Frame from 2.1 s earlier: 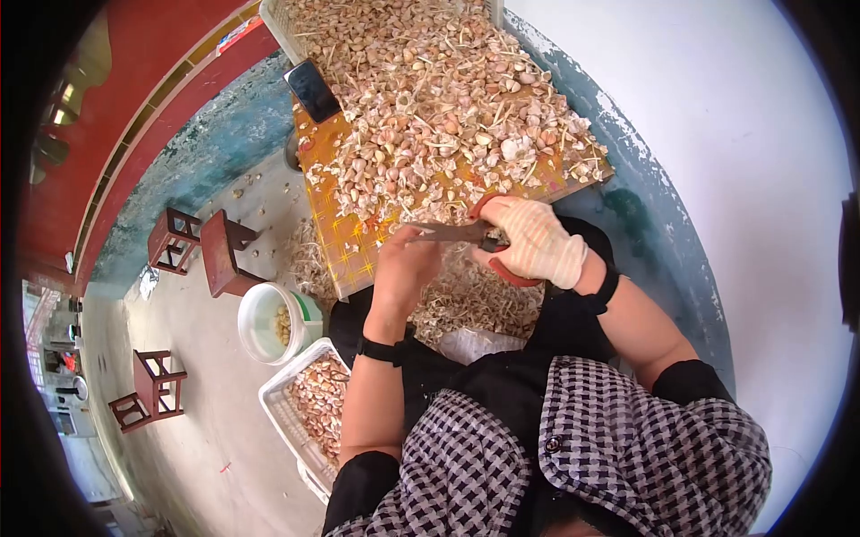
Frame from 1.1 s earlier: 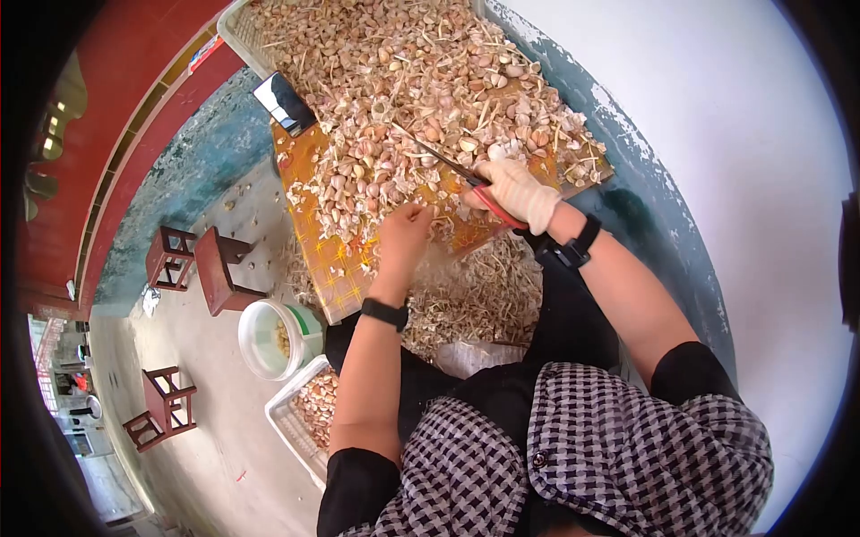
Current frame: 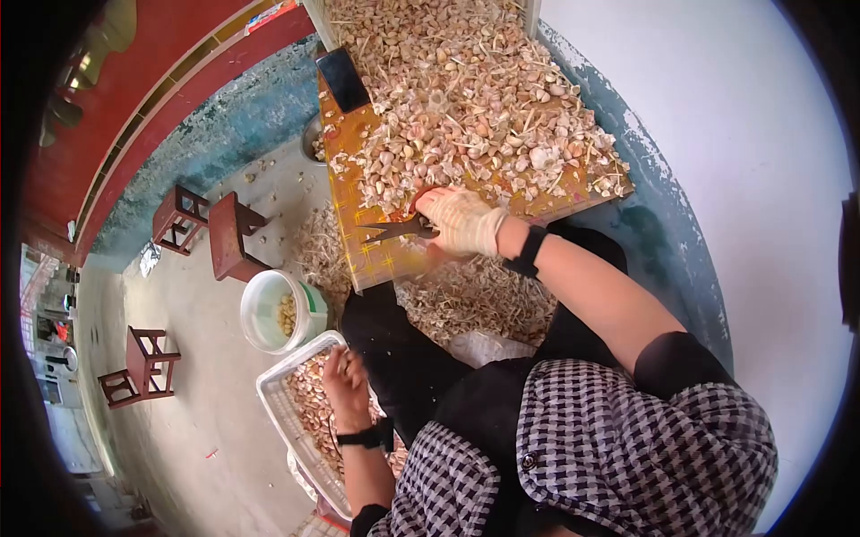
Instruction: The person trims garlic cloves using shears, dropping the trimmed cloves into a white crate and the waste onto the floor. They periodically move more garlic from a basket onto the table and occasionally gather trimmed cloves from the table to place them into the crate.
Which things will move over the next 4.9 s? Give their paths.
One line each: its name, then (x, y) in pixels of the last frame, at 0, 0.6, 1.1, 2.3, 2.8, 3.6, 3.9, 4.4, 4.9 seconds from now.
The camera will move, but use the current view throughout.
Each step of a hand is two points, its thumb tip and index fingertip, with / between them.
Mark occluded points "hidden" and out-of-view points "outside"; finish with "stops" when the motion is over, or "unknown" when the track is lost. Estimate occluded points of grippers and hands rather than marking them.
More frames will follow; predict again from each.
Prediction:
red-handled shears: (419, 227) (439, 150) (469, 142) (496, 212) (501, 228) (417, 165) (432, 159) (479, 183) (504, 230)
garlic clove: hidden hidden hidden hidden hidden hidden (414, 183) (457, 205) (435, 228)
left hand: (332, 349)/(343, 347) (383, 213)/(381, 210) (437, 182)/(428, 182) (437, 222)/(434, 211) (442, 232)/(438, 223) (411, 185)/(404, 183) (414, 181)/(416, 188) (457, 212)/(458, 198) (434, 232)/(435, 220)
right hand: (429, 238)/(425, 214) (436, 160)/(438, 153) (467, 152)/(475, 154) (496, 232)/(508, 206) (506, 244)/(519, 219) (427, 165)/(427, 155) (436, 164)/(446, 156) (466, 210)/(466, 200) (507, 253)/(522, 220)

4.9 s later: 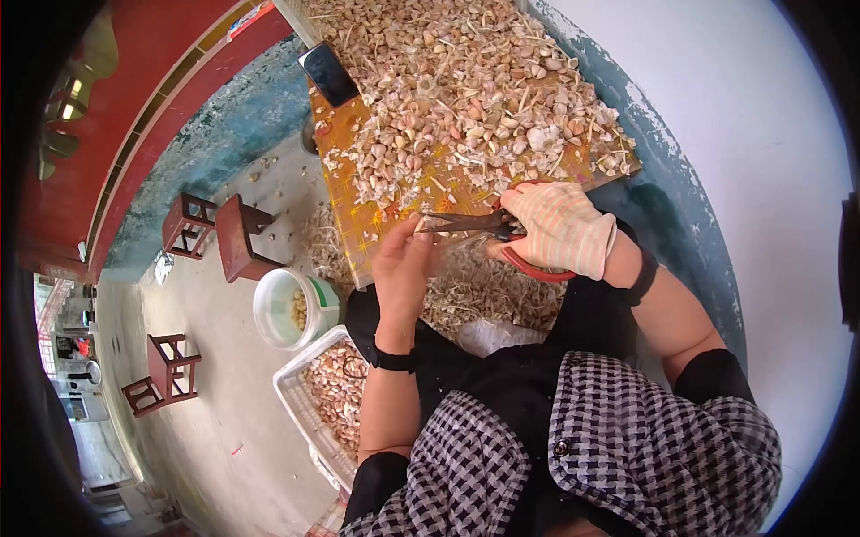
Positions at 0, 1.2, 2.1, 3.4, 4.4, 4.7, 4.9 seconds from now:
red-handled shears: (496, 224) (407, 142) (461, 176) (515, 275) (575, 174) (542, 106) (507, 117)
left hand: (421, 230)/(422, 217) (422, 161)/(406, 163) (451, 215)/(453, 210) (393, 283)/(402, 275) (364, 132)/(347, 122) (444, 114)/(431, 100) (468, 134)/(456, 113)
right hand: (499, 249)/(515, 211) (421, 141)/(417, 131) (454, 206)/(462, 209) (493, 297)/(503, 300) (562, 182)/(576, 174) (543, 118)/(550, 111) (511, 129)/(512, 117)

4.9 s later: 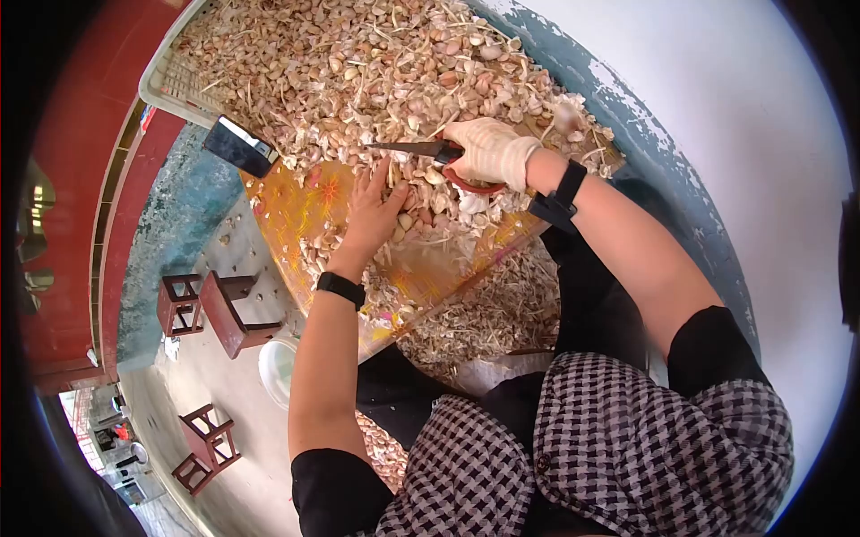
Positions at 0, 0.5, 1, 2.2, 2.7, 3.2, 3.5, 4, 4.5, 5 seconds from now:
red-handled shears: (443, 152) (461, 180) (528, 227) (505, 349) (551, 324) (483, 321) (477, 344) (486, 370) (518, 340) (530, 323)
garlic clove: hidden hidden hidden hidden hidden (388, 313) (393, 337) (396, 347) hidden hidden
left hand: (404, 185)/(385, 158) (456, 264)/(452, 260) (472, 288)/(470, 270) (274, 287)/(276, 277) (375, 241)/(375, 233) (372, 311)/(389, 309) (388, 343)/(405, 335) (394, 352)/(408, 346) (325, 331)/(337, 329) (362, 265)/(359, 257)
right hand: (452, 167)/(451, 147) (468, 198)/(484, 176) (501, 261)/(500, 237) (488, 370)/(495, 362) (531, 349)/(538, 321) (482, 348)/(503, 306) (476, 364)/(497, 333) (479, 396)/(501, 387) (495, 363)/(509, 351) (510, 340)/(523, 320)

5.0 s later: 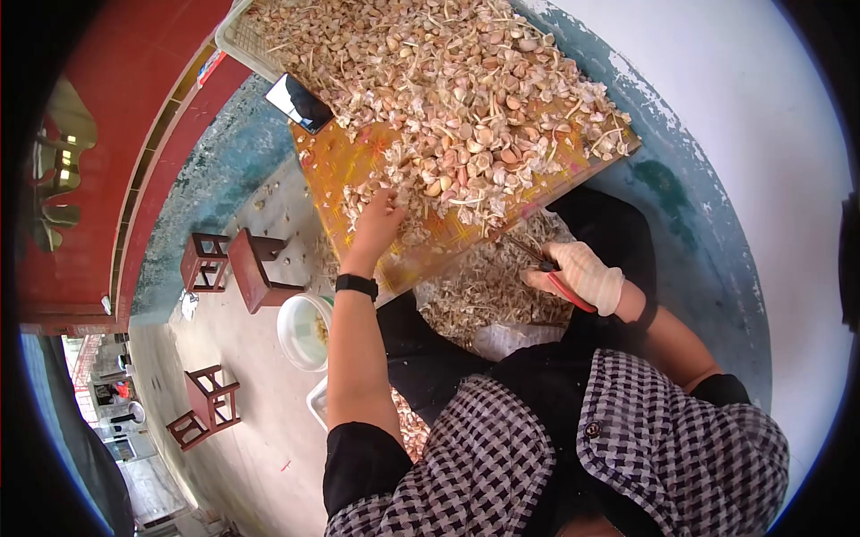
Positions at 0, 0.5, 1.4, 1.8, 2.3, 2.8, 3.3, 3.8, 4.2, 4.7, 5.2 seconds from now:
red-handled shears: (548, 267) (503, 269) (421, 340) (371, 431) (448, 327) (524, 269) (533, 263) (528, 255) (495, 253) (459, 287) (525, 291)
garlic clove: (400, 199) (436, 271) hidden hidden hidden hidden hidden hidden hidden hidden hidden
handful of garlic cloves: hidden hidden hidden hidden hidden hidden hidden (350, 227) (392, 271) (430, 289) (446, 287)
left hand: (401, 207)/(398, 201) (443, 279)/(449, 267) (406, 359)/(417, 328) (375, 435)/(377, 427) (332, 317)/(328, 303) (373, 208)/(368, 191) (364, 201)/(358, 195) (332, 216)/(350, 202) (399, 262)/(395, 245) (438, 287)/(453, 273) (448, 289)/(442, 281)
right hand: (529, 279)/(542, 266) (504, 290)/(525, 258) (419, 369)/(417, 356) (378, 437)/(377, 424) (431, 349)/(445, 335) (505, 283)/(513, 279) (513, 280)/(519, 271) (507, 273)/(513, 266) (481, 279)/(498, 256) (459, 311)/(469, 278) (516, 320)/(542, 285)

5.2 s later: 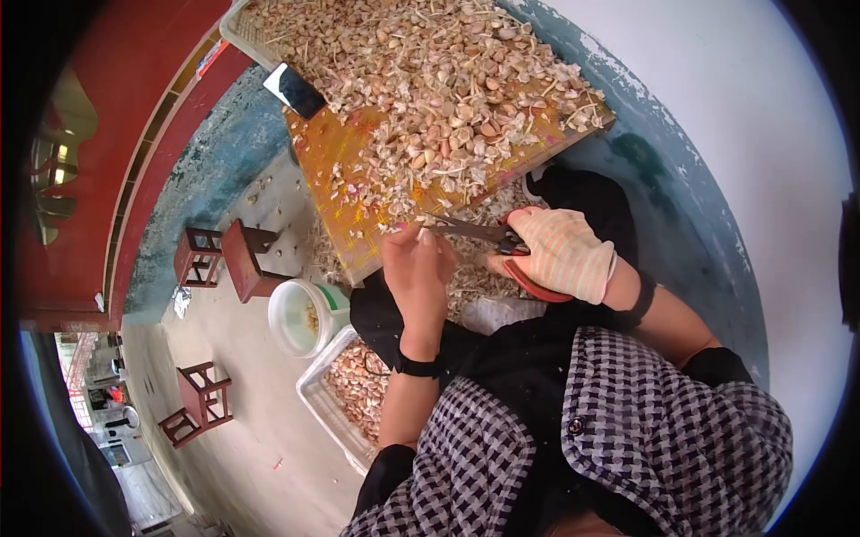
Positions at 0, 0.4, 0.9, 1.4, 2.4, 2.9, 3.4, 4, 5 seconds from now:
red-handled shears: (503, 238) (509, 235) (493, 234) (474, 245) (471, 217) (494, 276) (478, 304) (499, 299) (542, 226)
handful of garlic cloves: (426, 232) (434, 226) (424, 213) (444, 220) (443, 243) (419, 277) hidden hidden hidden
left hand: (427, 233)/(422, 228) (429, 226)/(426, 220) (410, 215)/(420, 204) (403, 226)/(439, 203) (431, 239)/(445, 235) (410, 275)/(419, 281) (347, 365)/(355, 360) (314, 395)/(320, 389) (378, 162)/(370, 156)
right hand: (495, 263)/(519, 233) (490, 254)/(504, 264) (496, 248)/(508, 215) (480, 261)/(480, 230) (465, 254)/(474, 223) (501, 302)/(512, 262) (471, 323)/(483, 306) (502, 309)/(500, 288) (535, 242)/(547, 227)

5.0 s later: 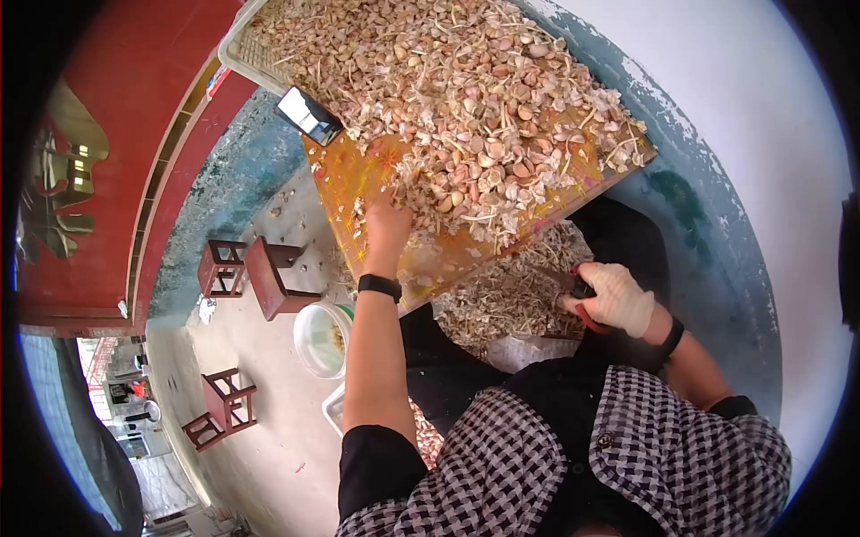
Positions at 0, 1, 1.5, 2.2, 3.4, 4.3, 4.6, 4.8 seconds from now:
red-handled shears: (575, 285) (514, 298) (542, 265) (399, 221) (508, 307) (543, 303) (552, 291) (560, 292)
garlic clove: hidden hidden hidden (365, 257) (434, 334) hidden hidden hidden
left hand: (402, 202)/(393, 194) (438, 277)/(442, 273) (411, 222)/(405, 225) (361, 257)/(373, 257) (436, 347)/(452, 321) (398, 216)/(384, 218) (379, 213)/(383, 219) (340, 252)/(354, 252)
right hand: (567, 304)/(581, 285) (503, 316)/(526, 299) (522, 286)/(534, 278) (409, 211)/(409, 204) (519, 327)/(517, 288) (527, 320)/(537, 303) (539, 306)/(550, 290) (543, 305)/(555, 293)

